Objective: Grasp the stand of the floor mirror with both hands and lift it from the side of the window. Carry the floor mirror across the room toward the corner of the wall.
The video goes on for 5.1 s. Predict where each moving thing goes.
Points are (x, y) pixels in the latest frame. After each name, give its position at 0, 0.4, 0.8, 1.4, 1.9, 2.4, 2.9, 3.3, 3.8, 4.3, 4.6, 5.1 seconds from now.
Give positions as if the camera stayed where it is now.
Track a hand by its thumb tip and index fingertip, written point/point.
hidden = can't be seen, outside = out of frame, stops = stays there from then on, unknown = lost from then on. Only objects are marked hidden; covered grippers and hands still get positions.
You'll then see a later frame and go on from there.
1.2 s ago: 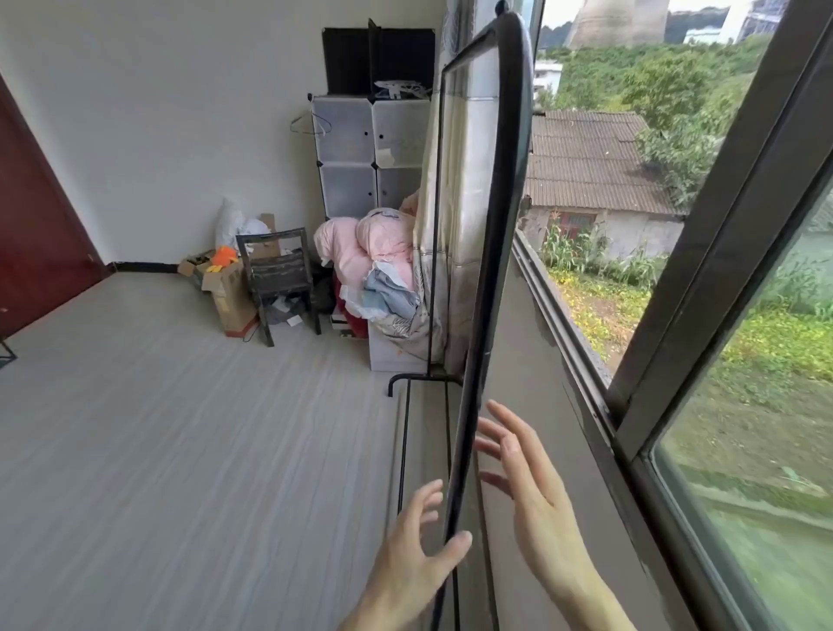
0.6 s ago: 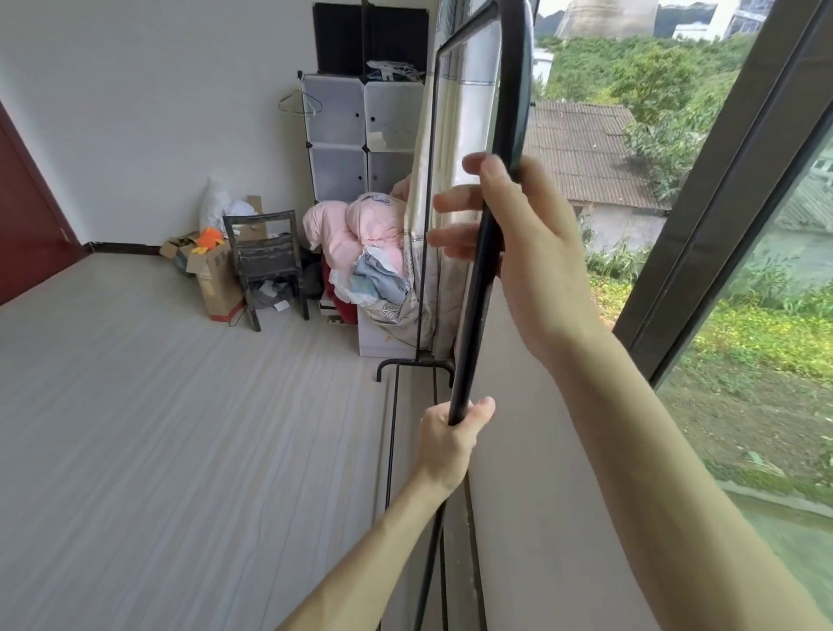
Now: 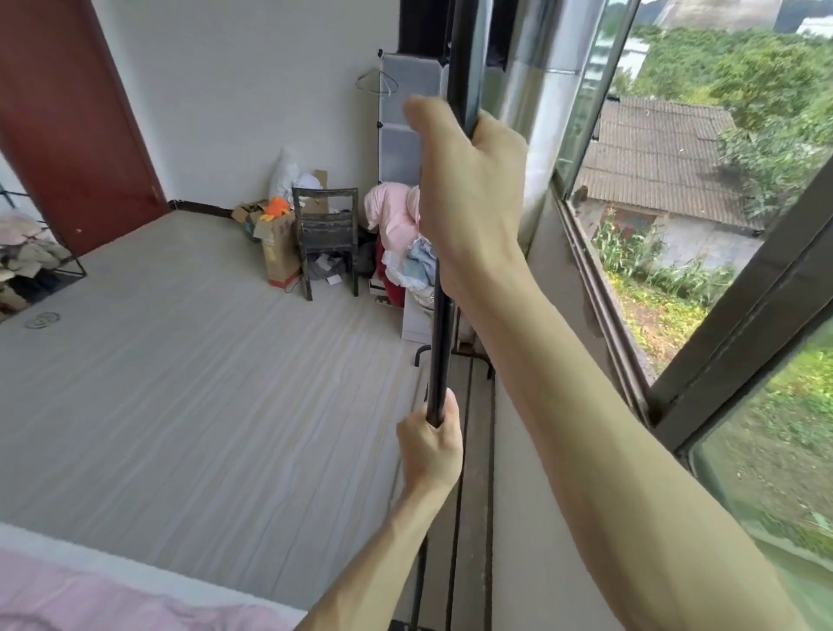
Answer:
black metal clothes rack (the "floor mirror" stand): (441, 332) (393, 339) (311, 323) (267, 282) (264, 241) (225, 191) (152, 155) (85, 133) outside outside outside outside
left hand: (449, 390)/(445, 440) (412, 396)/(407, 448) (353, 391)/(349, 436) (318, 340)/(318, 381) (298, 297)/(307, 336) (255, 252)/(270, 274) (186, 221)/(204, 232) (121, 199)/(141, 208) (26, 174)/(48, 184) outside outside outside
right hand: (424, 105)/(445, 157) (321, 106)/(366, 156) (163, 85)/(220, 131) (115, 83)/(183, 104) (159, 77)/(219, 90) (145, 58)/(184, 72) (73, 41)/(93, 52) outside/(26, 36) outside outside outside outside

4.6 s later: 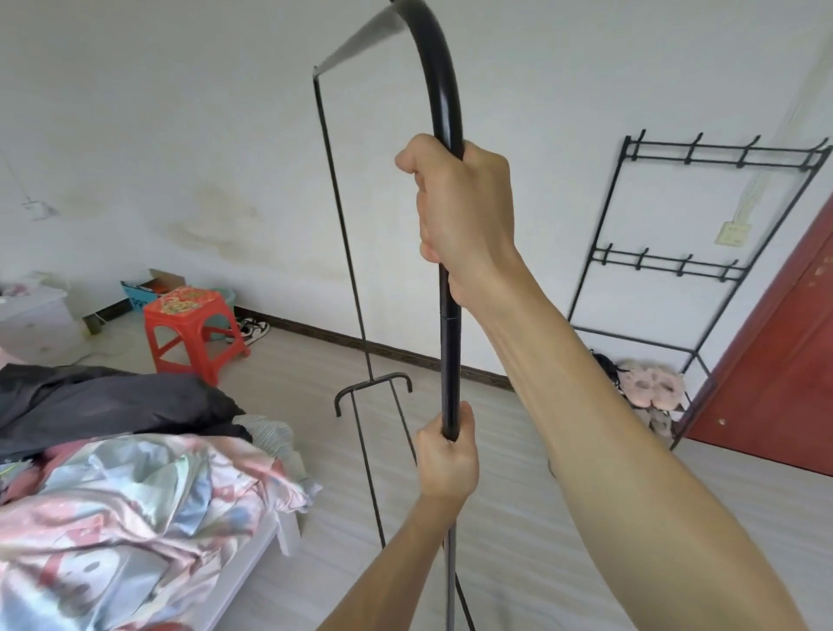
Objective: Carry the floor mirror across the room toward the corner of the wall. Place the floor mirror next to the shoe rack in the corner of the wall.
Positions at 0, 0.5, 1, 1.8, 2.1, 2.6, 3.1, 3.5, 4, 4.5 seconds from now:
black metal clothes rack (the "floor mirror" stand): (450, 328) (497, 246) (515, 209) (545, 181) (553, 175) (565, 169) (587, 172) (615, 177) (625, 178) (615, 176)
left hand: (466, 406)/(456, 447) (494, 310)/(489, 330) (509, 262)/(510, 276) (539, 221)/(537, 231) (547, 212)/(543, 223) (564, 202)/(554, 216) (586, 205)/(574, 222) (613, 209)/(599, 226) (622, 210)/(608, 227) (603, 226)/(603, 226)
right hand: (406, 168)/(447, 180) (488, 148)/(510, 156) (511, 136)/(531, 142) (545, 131)/(559, 134) (553, 129)/(566, 132) (565, 127)/(575, 130) (590, 131)/(599, 131) (620, 133)/(629, 135) (631, 135)/(641, 138) (621, 127)/(627, 138)

